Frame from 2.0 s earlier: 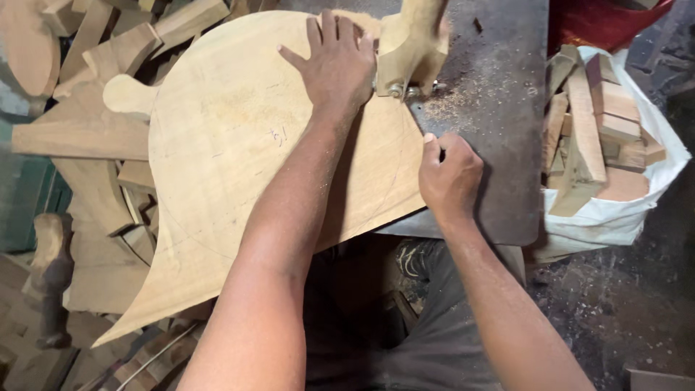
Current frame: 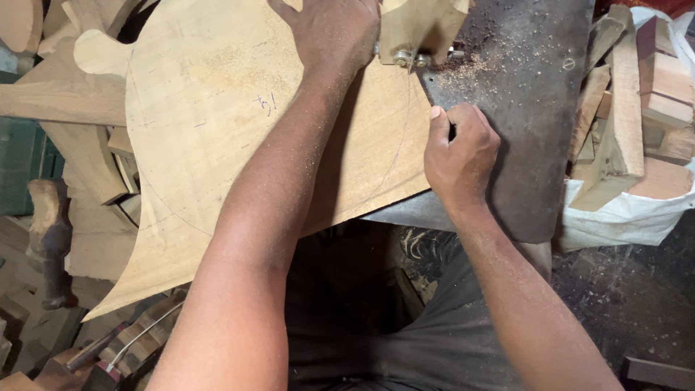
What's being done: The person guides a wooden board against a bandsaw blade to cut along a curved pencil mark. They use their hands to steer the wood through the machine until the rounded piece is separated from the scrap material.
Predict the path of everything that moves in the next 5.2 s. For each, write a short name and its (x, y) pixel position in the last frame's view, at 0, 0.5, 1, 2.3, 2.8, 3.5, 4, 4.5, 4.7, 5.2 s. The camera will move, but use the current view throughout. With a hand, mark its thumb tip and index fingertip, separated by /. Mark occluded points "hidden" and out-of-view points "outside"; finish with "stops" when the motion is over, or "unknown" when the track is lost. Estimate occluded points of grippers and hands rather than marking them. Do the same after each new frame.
large pale wooden board with pencil circle: (255, 115) (257, 114) (266, 111) (268, 110) stops
left hand: outside/(352, 4) outside/(364, 8) outside/(370, 2) outside outside outside outside/(368, 3) (161, 205)/(163, 232) (178, 214)/(167, 239) (178, 214)/(166, 240)
right hand: (437, 111)/(448, 130) (441, 109)/(453, 127) (445, 104)/(458, 126) (447, 105)/(456, 125) (450, 107)/(457, 128) (450, 107)/(457, 126) (448, 100)/(459, 118) stops

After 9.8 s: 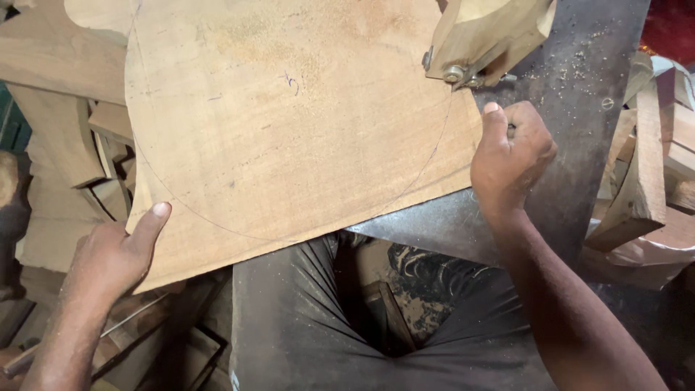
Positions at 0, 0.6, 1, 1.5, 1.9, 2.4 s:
left hand: (163, 210)/(141, 235) (167, 207)/(143, 231) (172, 209)/(149, 232) (395, 13)/outside outside outside
right hand: (495, 108)/(498, 130) (495, 107)/(497, 129) (493, 107)/(496, 127) (486, 105)/(492, 127) (475, 115)/(479, 120) (506, 237)/(510, 231)

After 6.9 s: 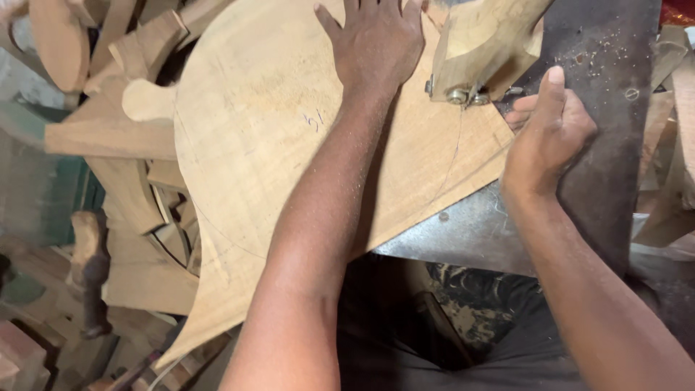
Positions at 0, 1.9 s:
right hand: (561, 74)/(521, 106) (582, 59)/(555, 76)

